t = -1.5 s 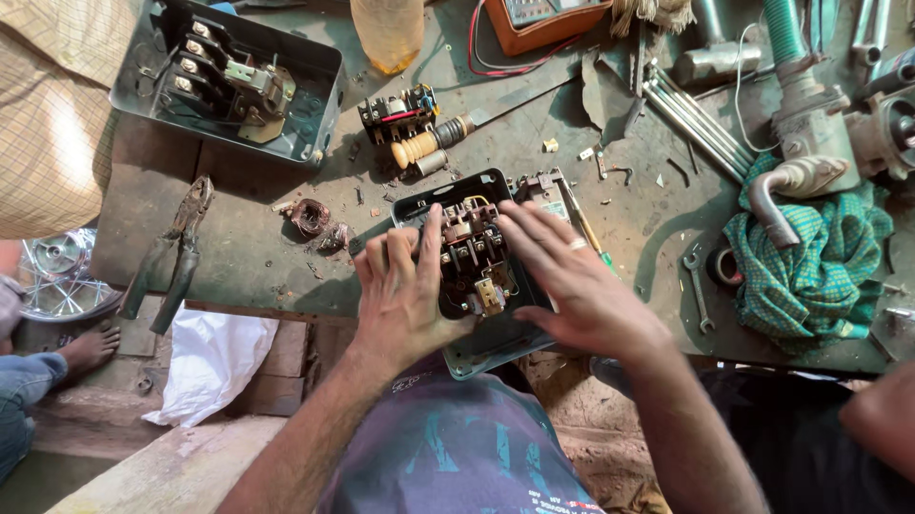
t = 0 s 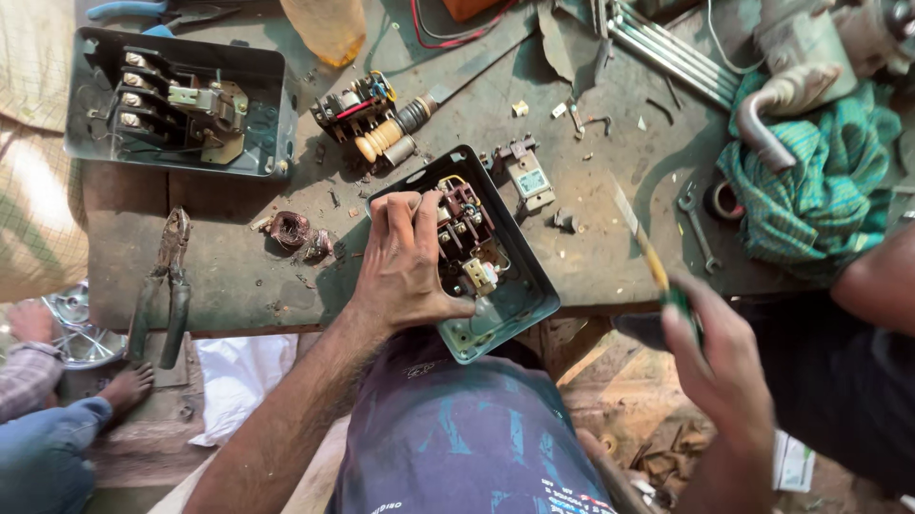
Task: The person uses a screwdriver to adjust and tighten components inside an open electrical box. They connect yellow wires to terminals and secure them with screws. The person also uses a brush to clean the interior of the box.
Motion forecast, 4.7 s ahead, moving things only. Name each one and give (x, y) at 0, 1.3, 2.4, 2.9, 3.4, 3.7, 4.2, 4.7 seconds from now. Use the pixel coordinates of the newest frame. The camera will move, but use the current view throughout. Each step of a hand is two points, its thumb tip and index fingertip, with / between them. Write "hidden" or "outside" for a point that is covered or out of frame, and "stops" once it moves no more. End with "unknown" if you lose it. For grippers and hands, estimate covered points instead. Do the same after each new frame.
dark open electrical box with brown contactor: (465, 254) (473, 253) (469, 248) (472, 249) (475, 247) (474, 247) (476, 237) (474, 239)
green-handled screwdriver with yellow sleeve: (659, 274) (532, 380) (506, 384) (477, 384) (454, 376) (497, 385) (489, 366) (519, 368)
left hand: (475, 308)/(433, 190) (491, 313)/(445, 190) (484, 293)/(445, 187) (480, 292)/(448, 185) (466, 286)/(452, 187) (476, 290)/(450, 192) (478, 282)/(446, 176) (474, 284)/(438, 177)
right hand: (667, 307)/(671, 275) (542, 419)/(552, 376) (501, 421)/(507, 373) (461, 418)/(480, 361) (430, 405)/(450, 358) (494, 400)/(489, 361) (482, 393)/(497, 348) (521, 402)/(525, 346)

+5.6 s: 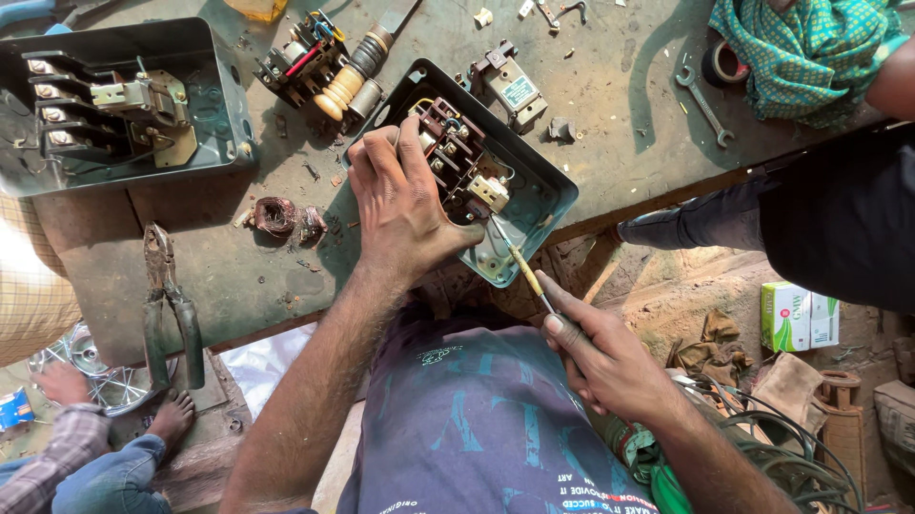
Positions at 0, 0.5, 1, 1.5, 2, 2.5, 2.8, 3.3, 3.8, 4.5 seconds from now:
green-handled screwdriver with yellow sleeve: (540, 291) (542, 294) (539, 294) (539, 295) (538, 294) (538, 293) (537, 294) (536, 295) (536, 297) (506, 294)
right hand: (549, 325)/(535, 269) (549, 329)/(536, 278) (547, 327)/(536, 275) (549, 333)/(534, 279) (547, 328)/(532, 274) (544, 330)/(537, 274) (548, 332)/(537, 281) (546, 332)/(536, 280) (544, 334)/(533, 283) (498, 338)/(502, 271)

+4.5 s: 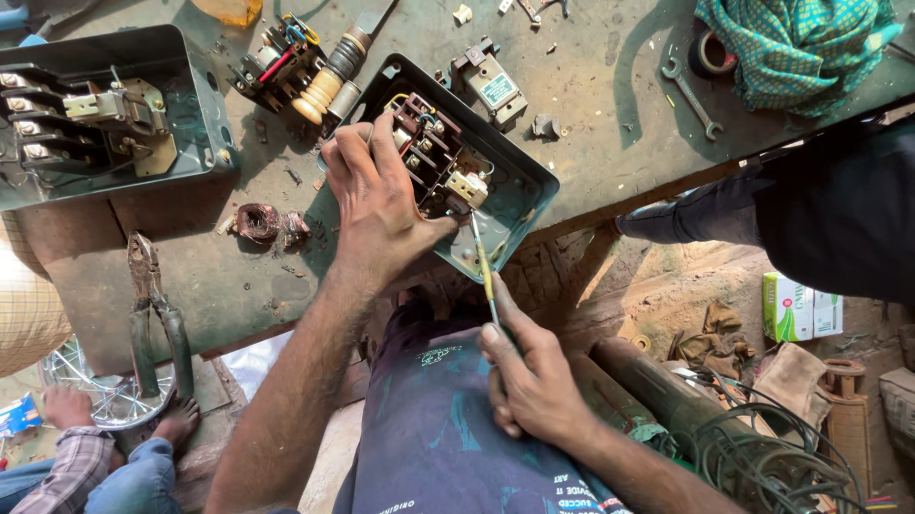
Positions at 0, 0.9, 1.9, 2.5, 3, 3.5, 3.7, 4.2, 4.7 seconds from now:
green-handled screwdriver with yellow sleeve: (490, 294) (496, 286) (495, 299) (524, 196) (561, 69) stops
small metal relay part with label: (493, 87) (493, 87) (493, 87) (493, 87) (529, 139) (478, 186) (482, 176) (472, 182) (464, 188)
left hand: (455, 220)/(386, 107) (446, 217)/(389, 108) (445, 212)/(389, 100) (415, 211)/(383, 196) (372, 301)/(348, 300) (352, 281)/(337, 280) (363, 276)/(353, 272) (441, 245)/(389, 225) (464, 246)/(459, 205)
right hand: (487, 337)/(491, 270) (494, 313)/(506, 250) (492, 330)/(501, 270) (547, 132)/(526, 26) (529, 179)/(464, 86) (500, 226)/(426, 163) (503, 212)/(432, 152) (498, 215)/(431, 168) (505, 229)/(480, 193)

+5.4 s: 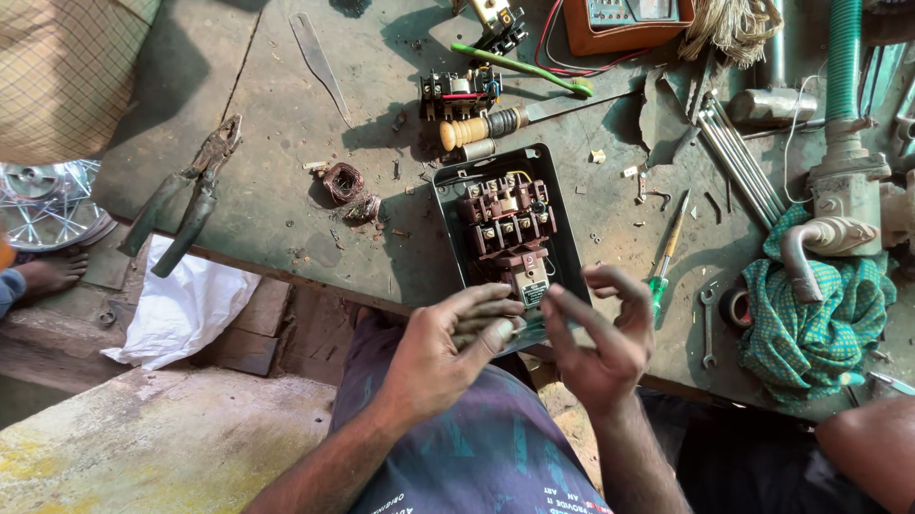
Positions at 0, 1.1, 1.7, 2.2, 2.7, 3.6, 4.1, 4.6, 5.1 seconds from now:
green-handled screwdriver with yellow sleeve: (663, 261) (663, 261) (674, 273) (828, 353) (663, 296) (625, 294) (622, 291) (630, 297) (627, 282)
left hand: (505, 330)/(509, 292) (488, 314)/(497, 291) (516, 315)/(534, 279) (514, 305)/(533, 251) (525, 302)/(562, 268) (555, 296)/(566, 256) (568, 293)/(573, 271) (577, 295)/(573, 278) (523, 282)/(544, 266)
right hand: (543, 305)/(553, 289) (568, 304)/(554, 278) (652, 318)/(679, 309) (825, 378)/(869, 361) (682, 300)/(775, 266) (602, 299)/(694, 253) (596, 286)/(680, 259) (582, 289)/(674, 265) (601, 278)/(685, 230)

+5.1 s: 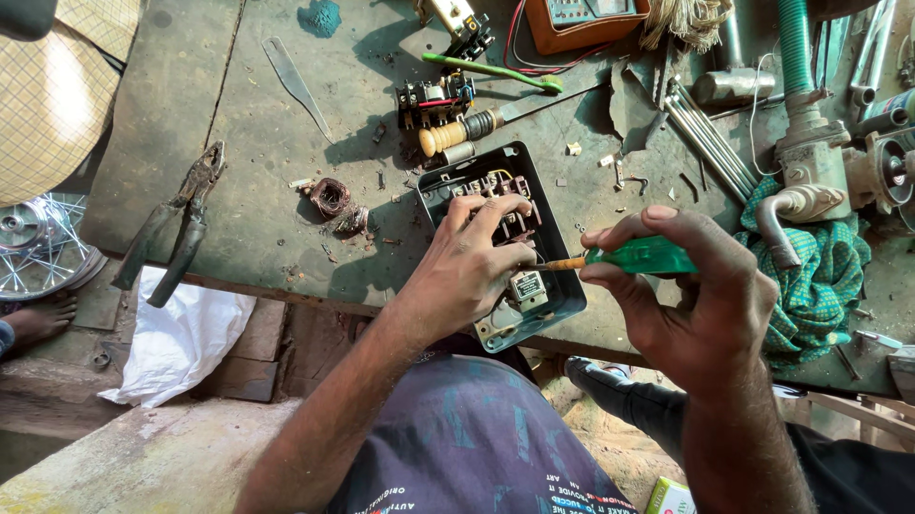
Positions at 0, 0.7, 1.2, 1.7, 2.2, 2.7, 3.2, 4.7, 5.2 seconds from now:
left hand: (514, 277)/(532, 259) (515, 283)/(530, 259) (508, 278)/(528, 260) (576, 276)/(584, 175) (570, 272)/(549, 136) (561, 266)/(538, 128) (565, 271)/(568, 128) (556, 284)/(565, 266) (567, 296)/(569, 275)
right hand: (586, 262)/(657, 206) (577, 275)/(645, 223) (556, 297)/(641, 229) (573, 306)/(642, 228) (570, 286)/(627, 200) (581, 270)/(647, 198) (573, 280)/(634, 217) (578, 275)/(631, 222) (677, 281)/(634, 285)

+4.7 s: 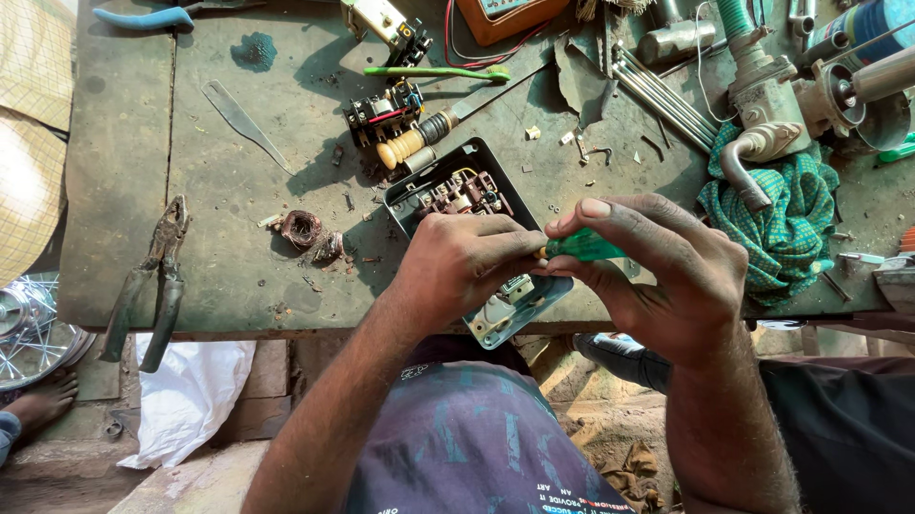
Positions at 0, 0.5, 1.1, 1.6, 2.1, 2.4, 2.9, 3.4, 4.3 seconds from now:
dark open electrical box with brown contactor: (479, 243) (479, 243) (479, 243) (477, 243) (483, 243) (502, 242) (505, 171) hidden hidden
green-handled screwdriver with yellow sleeve: (569, 247) (574, 257) (551, 258) (544, 249) (631, 251) (651, 186) (550, 252) (478, 300) (486, 478)
left hand: (536, 269)/(541, 250) (549, 278)/(547, 257) (539, 275)/(550, 257) (450, 169)/(444, 159) (426, 182)/(394, 192) (421, 258)/(404, 275) (454, 355)/(459, 368) outside outside
right hand: (551, 259)/(587, 200) (636, 251)/(602, 260) (649, 226)/(618, 284) (628, 228)/(639, 262) (606, 305)/(593, 295) (648, 248)/(637, 235) (631, 181)/(609, 194) (480, 333)/(459, 340) (497, 478)/(494, 500)

